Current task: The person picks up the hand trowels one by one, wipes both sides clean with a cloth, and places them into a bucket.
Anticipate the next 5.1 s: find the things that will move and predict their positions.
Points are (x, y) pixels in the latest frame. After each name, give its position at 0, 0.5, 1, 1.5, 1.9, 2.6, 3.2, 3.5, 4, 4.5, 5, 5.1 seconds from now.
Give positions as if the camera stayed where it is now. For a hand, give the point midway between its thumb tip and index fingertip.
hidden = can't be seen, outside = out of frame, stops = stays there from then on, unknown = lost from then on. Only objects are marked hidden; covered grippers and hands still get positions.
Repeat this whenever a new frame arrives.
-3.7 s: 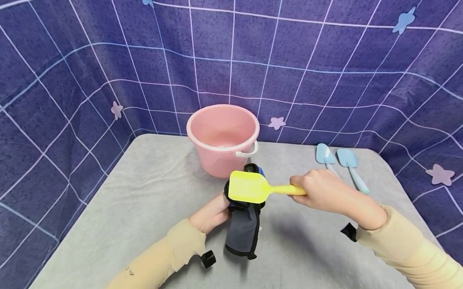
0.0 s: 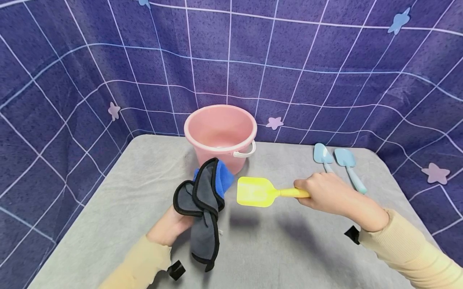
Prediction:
yellow plastic trowel: (273, 193) (275, 190) (272, 168) (263, 139) (249, 126) (229, 125) (221, 139) (219, 143) stops
blue and grey cloth: hidden hidden (201, 185) (217, 181) (224, 185) (234, 190) (235, 193) (236, 194) (235, 194) (235, 194) (232, 192) (232, 192)
right hand: (298, 196) (298, 195) (294, 179) (284, 150) (266, 136) (240, 129) (226, 137) (222, 142) (222, 146) (228, 142) (238, 132) (244, 131)

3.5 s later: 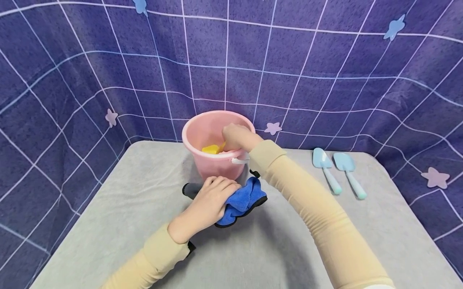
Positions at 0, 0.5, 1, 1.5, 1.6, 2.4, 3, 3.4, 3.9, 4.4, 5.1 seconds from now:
blue and grey cloth: (234, 201) (234, 201) (234, 201) (231, 199) (230, 198) (228, 198) (227, 198) (227, 198) (227, 199) (227, 200) (223, 196)
light blue pointed trowel: (326, 169) (326, 169) (326, 169) (326, 169) (326, 169) (326, 169) (326, 169) (326, 169) (337, 171) (337, 170) (344, 178)
left hand: (231, 190) (230, 191) (230, 191) (226, 189) (226, 188) (221, 189) stops
right hand: (220, 147) (220, 152) (226, 148) (236, 138) (242, 137) (298, 143) (324, 162) (328, 172) (328, 183) (328, 179) (334, 184)

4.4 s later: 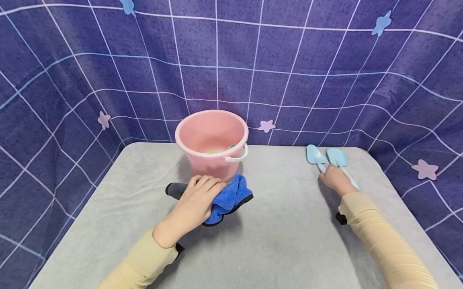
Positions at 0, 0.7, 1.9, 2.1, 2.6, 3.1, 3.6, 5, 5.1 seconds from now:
blue and grey cloth: (221, 198) (217, 195) (210, 181) (211, 177) (219, 173) (229, 175) (235, 183) (238, 188) (237, 188)
light blue pointed trowel: (320, 165) (323, 172) (304, 179) hidden hidden (259, 203) (260, 208) stops
left hand: (213, 190) (212, 188) (202, 172) (204, 169) (212, 166) (223, 166) (231, 177) (237, 187) (236, 187)
right hand: (322, 174) (327, 180) (327, 174) (321, 177) (302, 188) (287, 197) (278, 200) stops

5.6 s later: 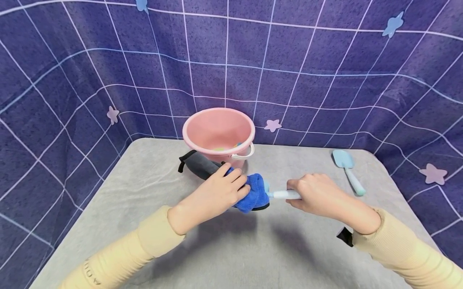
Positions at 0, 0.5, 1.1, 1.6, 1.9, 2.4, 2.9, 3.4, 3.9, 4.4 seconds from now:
blue and grey cloth: (237, 186) (230, 186) (221, 185) (210, 185) (204, 188) (201, 185) (203, 173) (216, 167) (235, 172) (244, 178)
left hand: (236, 185) (227, 184) (214, 183) (205, 183) (200, 185) (198, 179) (199, 167) (211, 161) (230, 166) (241, 176)
right hand: (286, 198) (290, 202) (292, 202) (293, 202) (293, 202) (294, 202) (292, 201) (289, 200) (285, 199) (282, 198)

